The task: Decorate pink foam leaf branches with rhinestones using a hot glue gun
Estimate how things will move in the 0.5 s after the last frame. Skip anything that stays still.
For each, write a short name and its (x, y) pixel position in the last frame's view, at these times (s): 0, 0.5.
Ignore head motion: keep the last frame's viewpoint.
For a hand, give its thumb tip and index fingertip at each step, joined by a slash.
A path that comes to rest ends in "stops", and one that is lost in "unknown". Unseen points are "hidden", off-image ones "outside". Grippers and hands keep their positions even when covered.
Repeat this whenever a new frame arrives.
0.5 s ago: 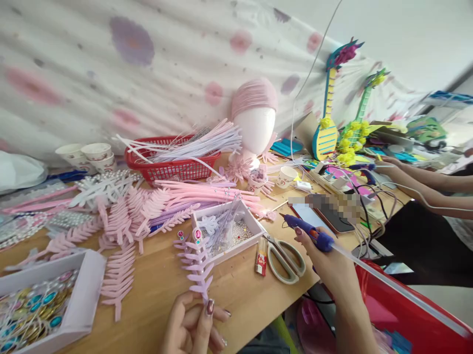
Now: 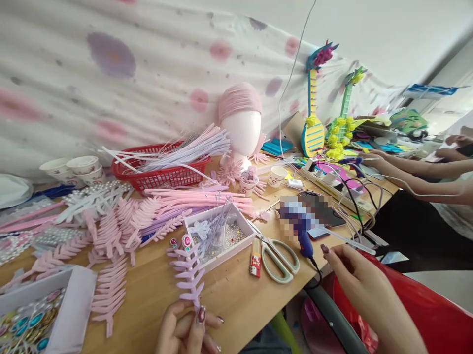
right hand: (322, 252)/(327, 267) (237, 227)/(237, 236)

